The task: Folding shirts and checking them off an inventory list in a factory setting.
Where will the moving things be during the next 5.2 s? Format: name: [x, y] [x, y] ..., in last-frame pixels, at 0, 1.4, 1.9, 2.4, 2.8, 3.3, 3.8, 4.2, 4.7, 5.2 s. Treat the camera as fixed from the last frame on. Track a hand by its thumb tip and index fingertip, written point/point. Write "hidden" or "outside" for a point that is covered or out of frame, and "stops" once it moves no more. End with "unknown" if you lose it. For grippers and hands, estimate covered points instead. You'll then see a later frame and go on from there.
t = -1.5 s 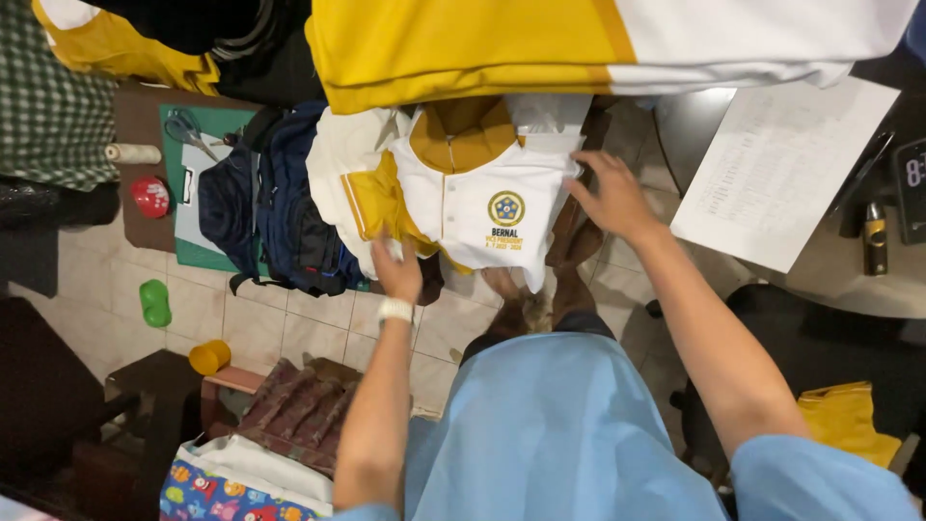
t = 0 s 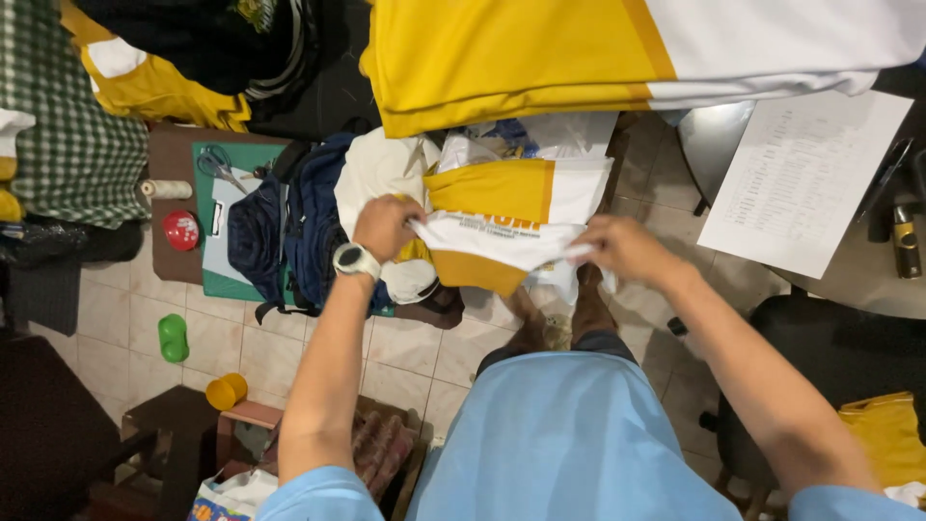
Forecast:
yellow and white polo shirt (BERNAL): [506, 224] [476, 235] [545, 197] outside outside outside outside outside outside outside
left hand: [419, 230]/[421, 219] [343, 274]/[358, 261] [89, 164]/[198, 203] outside [422, 95]/[428, 104] [392, 77]/[392, 82] outside outside outside outside
right hand: [583, 256]/[569, 249] [595, 311]/[598, 306] outside outside [924, 2]/[914, 22] outside outside outside outside outside

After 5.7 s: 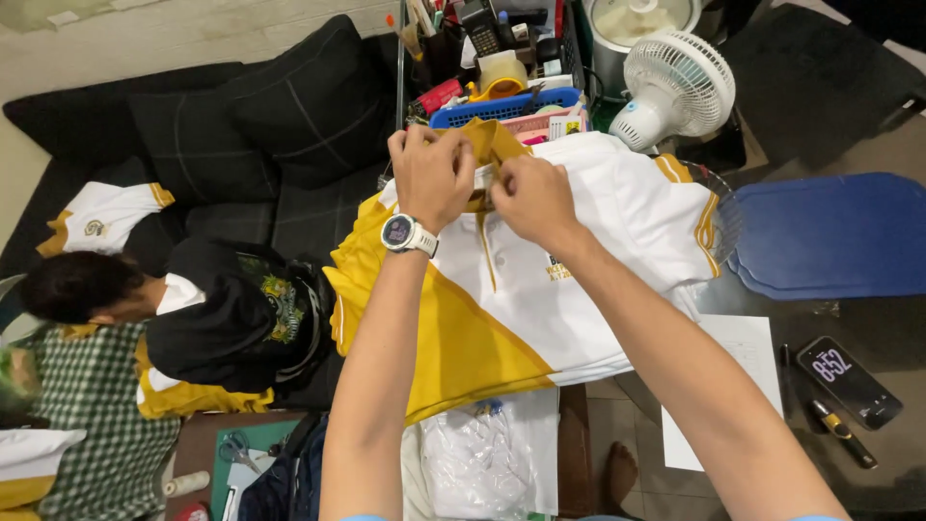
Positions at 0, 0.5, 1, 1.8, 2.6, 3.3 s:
yellow and white polo shirt (BERNAL): [506, 289] [513, 280] [512, 283] [523, 279] [465, 290] hidden
left hand: [463, 148]/[465, 151] [504, 157]/[500, 158] [449, 143]/[443, 146] [429, 243]/[430, 217] unknown
right hand: [491, 185]/[500, 189] [545, 187]/[544, 203] [549, 188]/[548, 204] [477, 195]/[482, 199] outside outside

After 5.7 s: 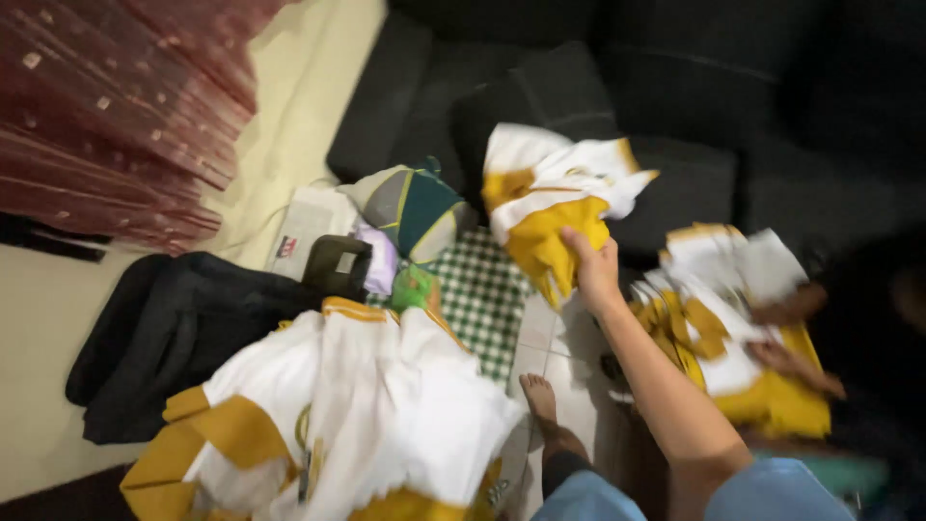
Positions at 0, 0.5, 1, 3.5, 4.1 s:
yellow and white polo shirt (MARKEE): [557, 203] outside outside hidden outside
right hand: [558, 227]/[566, 228] outside outside unknown

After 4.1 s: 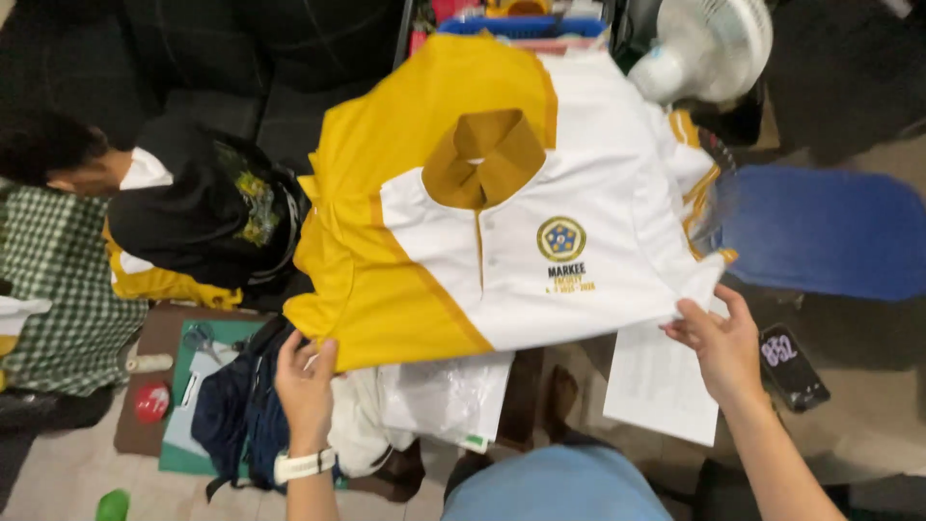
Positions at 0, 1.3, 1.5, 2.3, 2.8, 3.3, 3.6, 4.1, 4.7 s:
yellow and white polo shirt (MARKEE): [499, 246] [480, 225] [487, 189] [489, 260] [499, 263] [499, 273] [501, 267] [488, 199] [485, 199]
left hand: [328, 342]/[302, 327] [299, 192]/[306, 183] [246, 220]/[264, 209] [336, 361]/[355, 358] [342, 367]/[365, 362] [313, 382]/[333, 375] [306, 399]/[329, 383] [295, 153]/[287, 142] [292, 229]/[308, 209]
right hand: [681, 301]/[705, 285] [606, 98]/[612, 88] [695, 97]/[689, 84] [661, 313]/[655, 317] [672, 328]/[647, 336] [720, 323]/[689, 336] [731, 320]/[702, 334] [614, 68]/[616, 43] [670, 140]/[657, 124]

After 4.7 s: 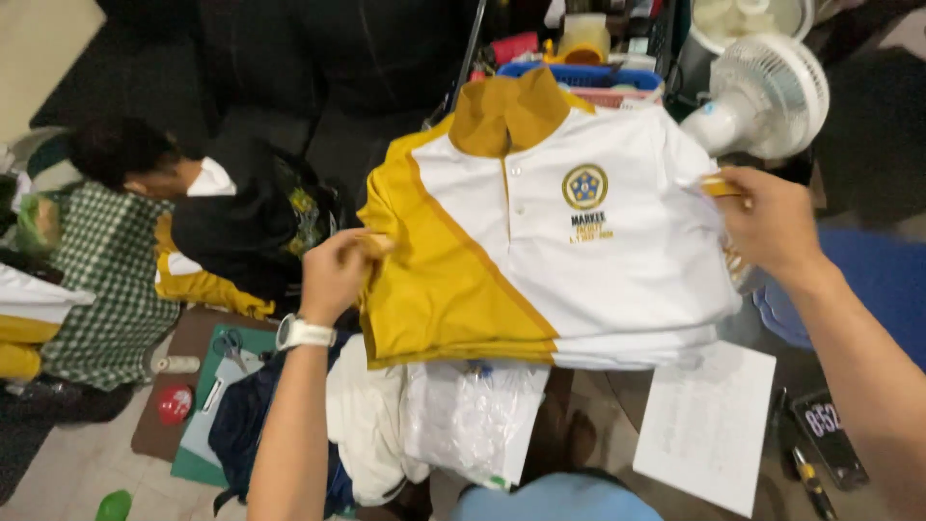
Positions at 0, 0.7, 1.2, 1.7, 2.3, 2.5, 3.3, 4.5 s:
yellow and white polo shirt (MARKEE): [543, 239] [546, 241] [536, 254] [539, 257] [538, 256] [543, 260] [555, 247] [545, 257]
left hand: [355, 250]/[372, 233] [373, 333]/[372, 346] [484, 211]/[482, 185] [491, 209]/[490, 177] [492, 213]/[488, 183] [504, 223]/[503, 204] [508, 227]/[513, 241] [372, 341]/[370, 340]
right hand: [731, 198]/[718, 181] [724, 294]/[745, 291] [515, 190]/[528, 191] [522, 185]/[527, 190] [509, 190]/[514, 179] [509, 193]/[523, 188] [530, 172]/[534, 184] [706, 306]/[726, 300]

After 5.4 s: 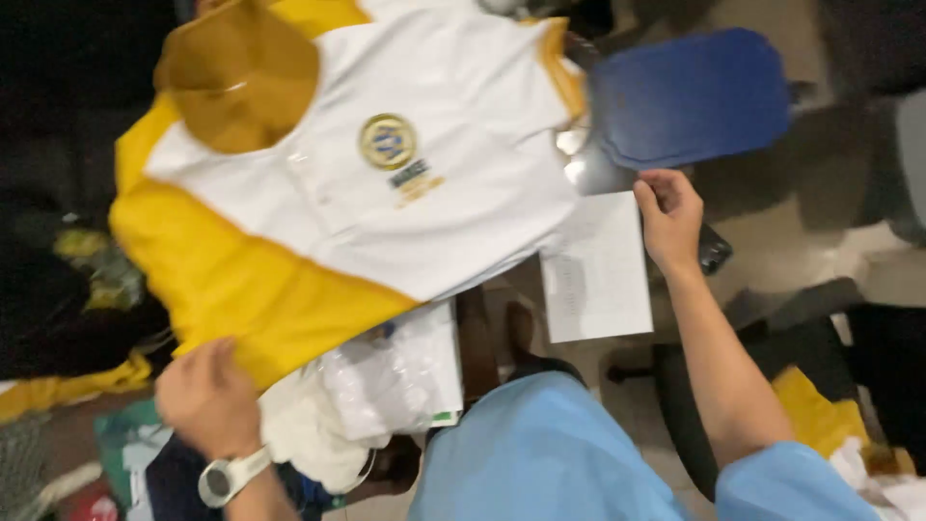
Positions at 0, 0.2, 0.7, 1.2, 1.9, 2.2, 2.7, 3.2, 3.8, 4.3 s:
black pen: hidden [655, 242] [645, 218] [590, 231] [587, 233] [642, 214] [639, 227] [640, 227] [647, 223] [607, 261]
left hand: [222, 341]/[228, 347] [207, 414]/[222, 416] [462, 409]/[453, 407] [446, 470]/[446, 473] [439, 469]/[443, 471] [440, 468]/[444, 472] [441, 462]/[444, 467] [442, 456]/[443, 458] [444, 455]/[445, 455] [447, 459]/[451, 458]
right hand: [639, 188]/[640, 180] [665, 232]/[668, 235] [638, 221]/[644, 234] [565, 212]/[580, 229] [570, 207]/[576, 226] [619, 198]/[628, 205] [630, 208]/[637, 227] [631, 210]/[635, 226] [635, 206]/[639, 220] [599, 256]/[590, 246]

